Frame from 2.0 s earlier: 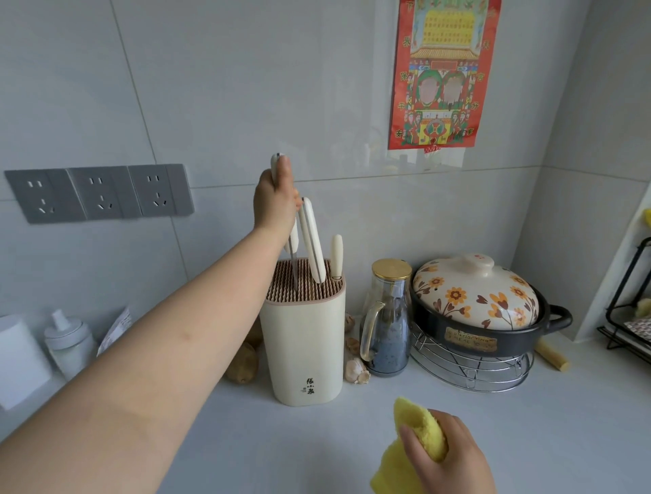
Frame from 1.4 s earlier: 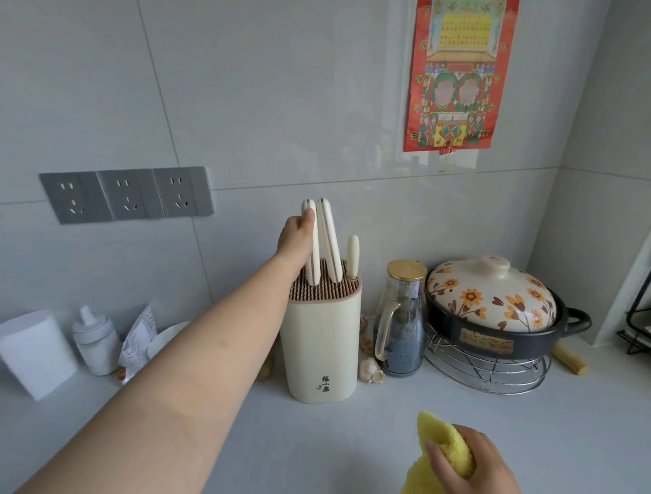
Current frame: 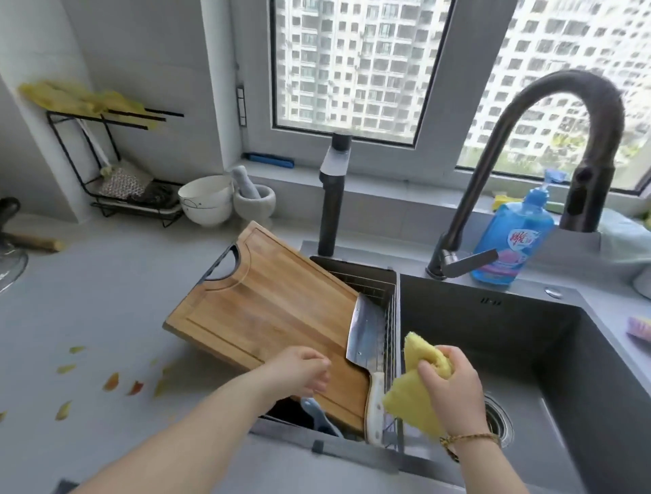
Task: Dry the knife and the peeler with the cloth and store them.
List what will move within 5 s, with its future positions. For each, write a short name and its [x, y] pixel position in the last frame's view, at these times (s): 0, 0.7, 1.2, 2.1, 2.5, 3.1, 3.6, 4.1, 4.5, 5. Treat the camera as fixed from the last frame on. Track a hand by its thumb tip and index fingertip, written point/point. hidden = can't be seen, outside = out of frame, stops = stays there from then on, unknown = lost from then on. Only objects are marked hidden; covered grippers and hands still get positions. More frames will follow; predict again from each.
yellow cloth: [415, 387] [422, 394] [422, 397] [425, 400] [436, 387] [478, 378] [390, 351] [381, 346] [424, 347] [381, 358]
white-handled cleaver: [368, 359] [368, 359] [370, 357] [345, 330] [338, 326] [395, 365] [410, 362] [416, 365] [391, 367] [405, 360]
left hand: [326, 356]/[333, 363] [366, 383]/[378, 389] [385, 433]/[383, 368] [337, 360]/[335, 335] [324, 351]/[318, 346] [374, 383]/[364, 364] [376, 383]/[365, 368] [384, 382]/[372, 368] [381, 382]/[366, 370] [378, 382]/[365, 370]
right hand: [416, 359]/[418, 354] [424, 373]/[425, 364] [425, 375]/[427, 368] [427, 378]/[432, 372] [441, 366]/[447, 361] [489, 357]/[494, 351] [380, 346]/[378, 336] [379, 352]/[372, 338] [429, 347]/[422, 336] [378, 393]/[372, 367]

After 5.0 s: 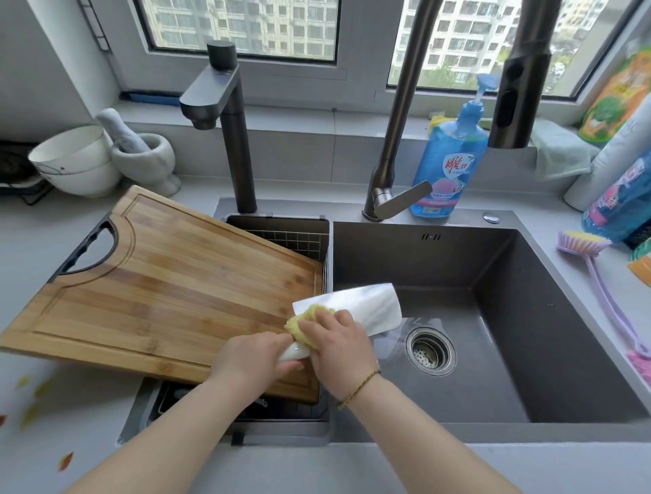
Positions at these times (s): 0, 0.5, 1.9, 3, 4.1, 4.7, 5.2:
yellow cloth: [307, 324] [352, 336] [368, 316] [430, 301] [352, 321] [356, 323] [341, 350]
white-handled cleaver: [341, 316] [330, 327] [333, 332] [328, 299] [315, 341] [319, 338] [323, 329]
left hand: [305, 352]/[292, 339] [305, 356]/[290, 347] [310, 361]/[293, 346] [296, 324]/[294, 337] [296, 357]/[286, 365] [291, 355]/[285, 368] [291, 352]/[282, 364]
right hand: [306, 363]/[298, 336] [363, 343]/[339, 325] [380, 317]/[365, 298] [441, 280]/[431, 250] [356, 306]/[335, 293] [368, 325]/[341, 307] [374, 416]/[344, 381]

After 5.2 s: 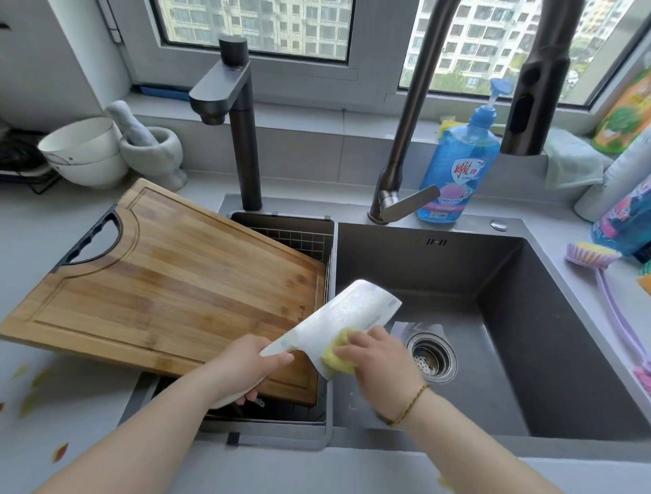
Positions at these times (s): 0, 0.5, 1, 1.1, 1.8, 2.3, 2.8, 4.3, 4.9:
yellow cloth: [341, 352] [317, 339] [317, 344] [356, 325] [411, 330] [211, 372] outside hidden hidden
white-handled cleaver: [323, 331] [331, 321] [327, 319] [319, 337] [314, 329] [128, 406] hidden hidden hidden
left hand: [290, 352]/[281, 364] [293, 355]/[284, 366] [289, 356]/[279, 368] [291, 356]/[279, 368] [281, 346]/[272, 354] [149, 386]/[130, 374] unknown
right hand: [371, 422]/[343, 384] [334, 340]/[302, 327] [327, 342]/[305, 324] [368, 322]/[342, 306] [406, 289]/[387, 273] [203, 404]/[147, 314] unknown

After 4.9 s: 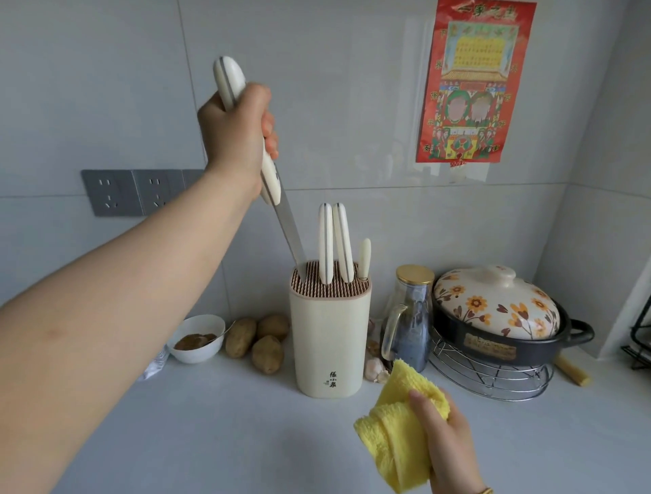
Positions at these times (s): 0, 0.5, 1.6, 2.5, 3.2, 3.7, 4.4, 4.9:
yellow cloth: [400, 426] [400, 426] [402, 436] [419, 437] outside hidden hidden hidden
white-handled cleaver: [273, 188] [285, 206] [289, 198] [308, 246] [300, 249] hidden hidden hidden
left hand: [269, 100]/[254, 112] [281, 133]/[268, 142] [289, 129]/[284, 134] [316, 209]/[313, 225] [363, 296]/[368, 306] outside outside outside
right hand: [405, 393]/[402, 390] [401, 395]/[401, 393] [406, 414]/[407, 415] [412, 418]/[425, 424] outside unknown

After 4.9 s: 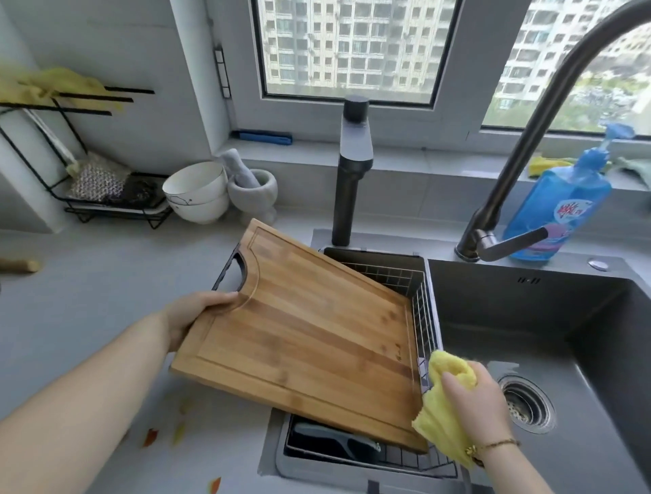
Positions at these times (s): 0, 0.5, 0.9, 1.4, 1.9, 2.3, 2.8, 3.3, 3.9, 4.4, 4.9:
yellow cloth: [444, 405] [438, 406] [439, 404] [440, 404] [454, 402] [443, 445] [448, 397] [474, 397] [432, 349] [419, 387] [413, 392]
light blue peeler: [338, 438] [338, 438] [351, 435] [370, 432] [392, 428] [413, 393] [456, 345] [420, 314] [414, 333] [433, 328] [429, 326]
left hand: [241, 299]/[249, 323] [241, 272]/[224, 251] [368, 432]/[381, 421] [368, 442]/[370, 436] [404, 405]/[398, 408] [414, 339]/[413, 346] [428, 370]/[419, 400] [391, 343]/[393, 359] [396, 344]/[404, 352] [406, 354]/[411, 341] [406, 353]/[411, 354]
right hand: [443, 374]/[443, 372] [436, 368]/[440, 365] [440, 367]/[442, 366] [443, 368]/[447, 365] [460, 371]/[464, 362] [403, 378]/[407, 371] [441, 334]/[443, 347] [490, 351]/[490, 360] [416, 359]/[421, 328] [434, 322]/[429, 332] [416, 329]/[415, 333]

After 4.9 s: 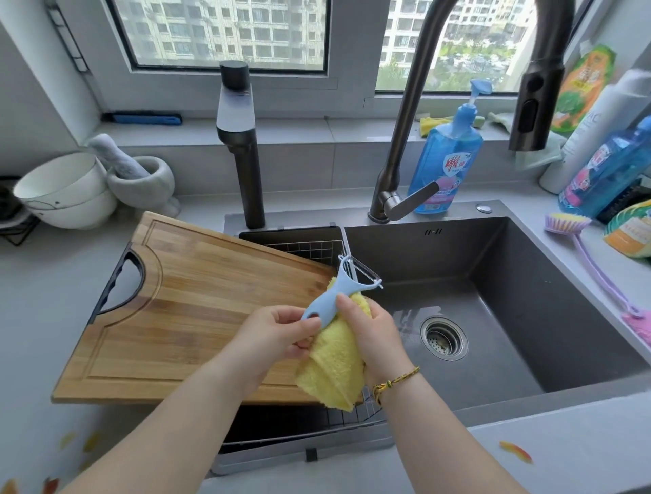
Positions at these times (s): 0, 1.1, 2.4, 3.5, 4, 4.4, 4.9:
yellow cloth: [334, 356] [327, 312] [300, 299] [101, 309] [108, 288] [111, 274] [90, 266]
light blue peeler: [341, 290] [313, 287] [274, 314] [14, 275] outside outside outside
left hand: [322, 321]/[327, 321] [290, 294]/[301, 299] [261, 307]/[272, 315] [30, 271]/[44, 282] outside outside outside
right hand: [330, 297]/[329, 301] [319, 323]/[311, 287] [288, 318]/[291, 286] [22, 310]/[48, 288] [74, 259]/[79, 239] [87, 276]/[93, 263] [72, 272]/[78, 251]

